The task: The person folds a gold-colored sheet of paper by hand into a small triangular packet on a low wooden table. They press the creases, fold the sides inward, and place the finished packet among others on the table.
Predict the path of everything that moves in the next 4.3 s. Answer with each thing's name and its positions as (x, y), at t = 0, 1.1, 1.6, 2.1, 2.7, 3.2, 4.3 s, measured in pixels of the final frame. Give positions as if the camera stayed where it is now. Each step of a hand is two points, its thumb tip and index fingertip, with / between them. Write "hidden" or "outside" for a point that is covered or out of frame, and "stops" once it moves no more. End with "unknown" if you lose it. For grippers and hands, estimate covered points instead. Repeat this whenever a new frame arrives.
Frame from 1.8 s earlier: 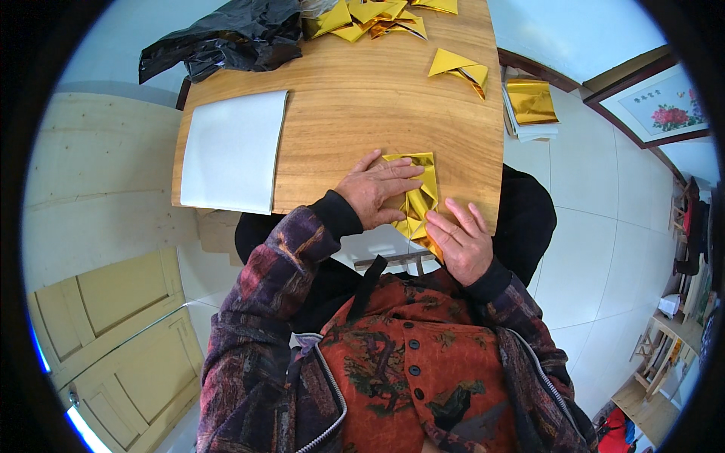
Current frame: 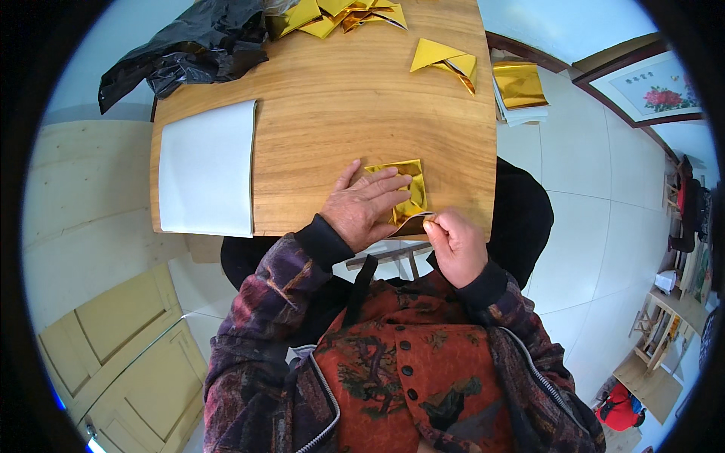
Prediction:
left hand: (390, 229)/(406, 196) (376, 216)/(413, 189) (385, 219)/(414, 197) (388, 218)/(415, 197) (396, 219)/(417, 195) stops
right hand: (429, 228)/(430, 226) (425, 210)/(433, 208) (423, 209)/(431, 209) (423, 208)/(429, 206) (415, 250)/(397, 223) (415, 244)/(396, 227) (409, 246)/(393, 227)

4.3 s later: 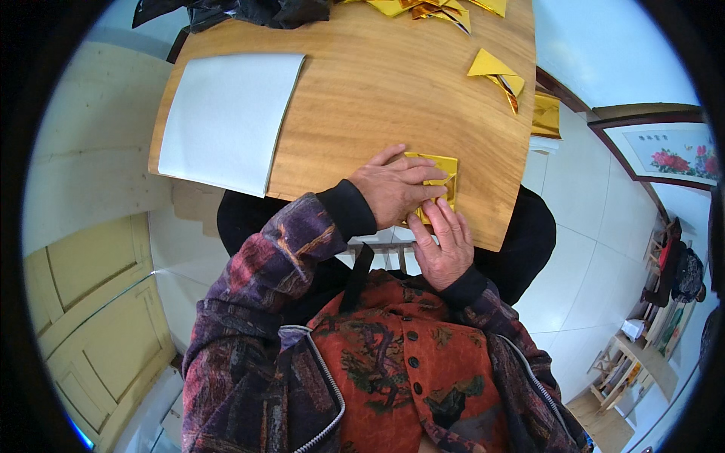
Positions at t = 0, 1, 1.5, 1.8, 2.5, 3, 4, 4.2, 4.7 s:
gold paper sheet folded into a packet: (431, 189) (421, 176) (424, 180) stops
left hand: (412, 214)/(440, 192) (414, 195)/(429, 178) (416, 202)/(431, 181) (419, 203)/(433, 182) (422, 205)/(436, 184) (422, 204)/(434, 185) (421, 205)/(435, 186) (415, 204)/(436, 185) (402, 210)/(435, 186)
right hand: (421, 240)/(411, 218) (421, 237)/(413, 213) (447, 215)/(440, 210) (444, 211)/(439, 215) (429, 244)/(442, 211) (434, 241)/(436, 213) (428, 236)/(430, 208) (430, 234)/(431, 208) (431, 234)/(410, 212)

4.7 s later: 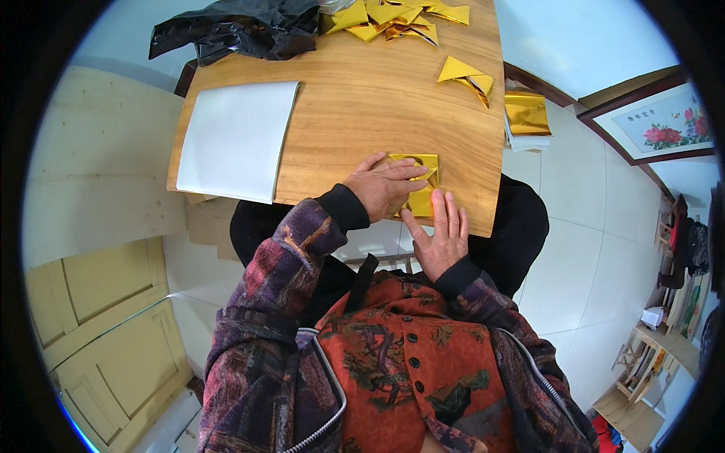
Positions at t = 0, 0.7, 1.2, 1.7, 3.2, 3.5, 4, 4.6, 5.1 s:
gold paper sheet folded into a packet: (413, 185) (410, 183) (408, 181) (411, 181) (409, 221) (427, 218) (413, 241) (406, 241) (406, 236)
left hand: (396, 211)/(424, 185) (396, 204)/(420, 181) (393, 198)/(418, 182) (401, 199)/(419, 180) (392, 222)/(417, 197) (383, 232)/(389, 176) (394, 254)/(403, 217) (386, 249)/(401, 221) (393, 229)/(399, 214)
right hand: (426, 231)/(402, 210) (413, 247)/(405, 210) (401, 252)/(385, 218) (411, 248)/(418, 198) (429, 221)/(423, 212) (454, 233)/(437, 218) (441, 244)/(427, 222) (438, 237)/(431, 230) (432, 229)/(436, 240)

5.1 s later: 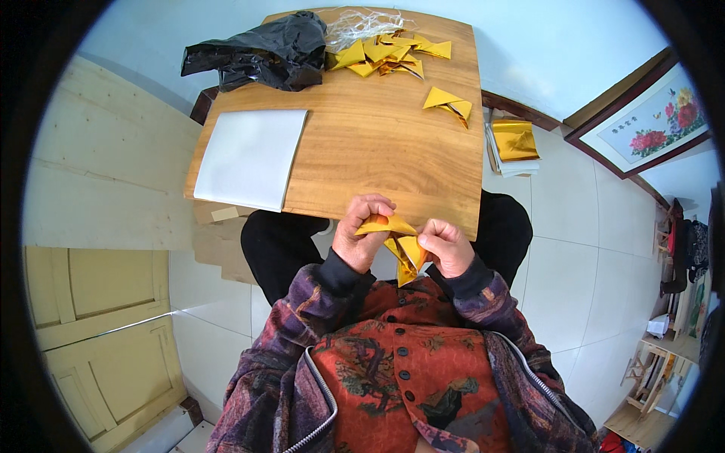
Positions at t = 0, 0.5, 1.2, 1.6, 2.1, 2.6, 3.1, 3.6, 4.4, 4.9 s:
gold paper sheet folded into a packet: (398, 239) (396, 219) (406, 185) stops
left hand: (386, 232)/(390, 217) (385, 218)/(383, 203) (396, 216)/(393, 172) (403, 222)/(398, 177) (408, 223)/(410, 179) (409, 221)/(410, 180) (410, 222)/(411, 181) (410, 220)/(407, 177) (395, 202)/(407, 174) (396, 204)/(407, 177)
right hand: (420, 232)/(424, 243) (425, 213)/(422, 211) (407, 224)/(426, 170) unknown

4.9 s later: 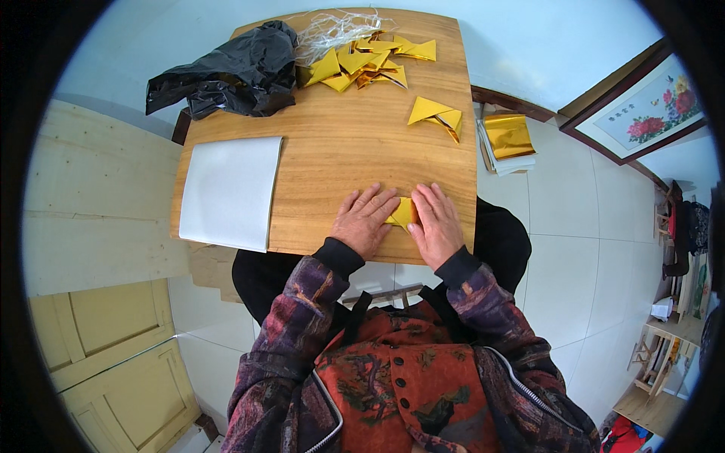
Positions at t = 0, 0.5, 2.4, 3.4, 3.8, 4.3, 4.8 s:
gold paper sheet folded into a packet: (397, 212) (389, 212) (391, 207) (385, 207) (387, 221) (388, 240) (414, 272)
left hand: (386, 228)/(396, 200) (381, 244)/(382, 201) (380, 244)/(373, 203) (369, 249)/(356, 208) (365, 263)/(358, 219) (362, 258)/(369, 219) (377, 275)/(375, 280)
right hand: (407, 231)/(413, 195) (393, 261)/(403, 206) (398, 252)/(405, 203) (383, 256)/(394, 199) unknown

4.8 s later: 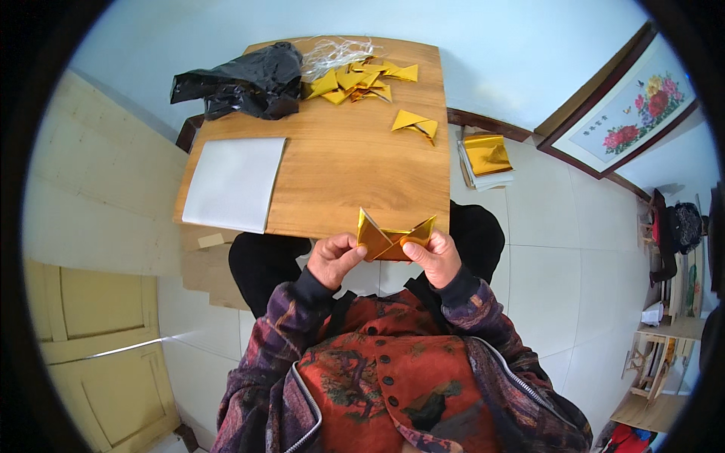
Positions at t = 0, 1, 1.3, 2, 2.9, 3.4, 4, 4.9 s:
gold paper sheet folded into a packet: (394, 241) (381, 238) (381, 230) (390, 73) (379, 68) stops
left hand: (362, 251)/(361, 256) (358, 229)/(357, 246) (363, 235)/(366, 242) (351, 224)/(350, 219) (261, 220)/(236, 199) (267, 222)/(248, 205) (263, 238)/(259, 212) (265, 238)/(260, 215)
right hand: (405, 246)/(397, 237) (401, 238)/(400, 243) (399, 237)/(397, 241) (399, 86)/(401, 92) (495, 178)/(492, 177) (491, 182)/(489, 181) (497, 187)/(495, 184) (499, 187)/(496, 184)

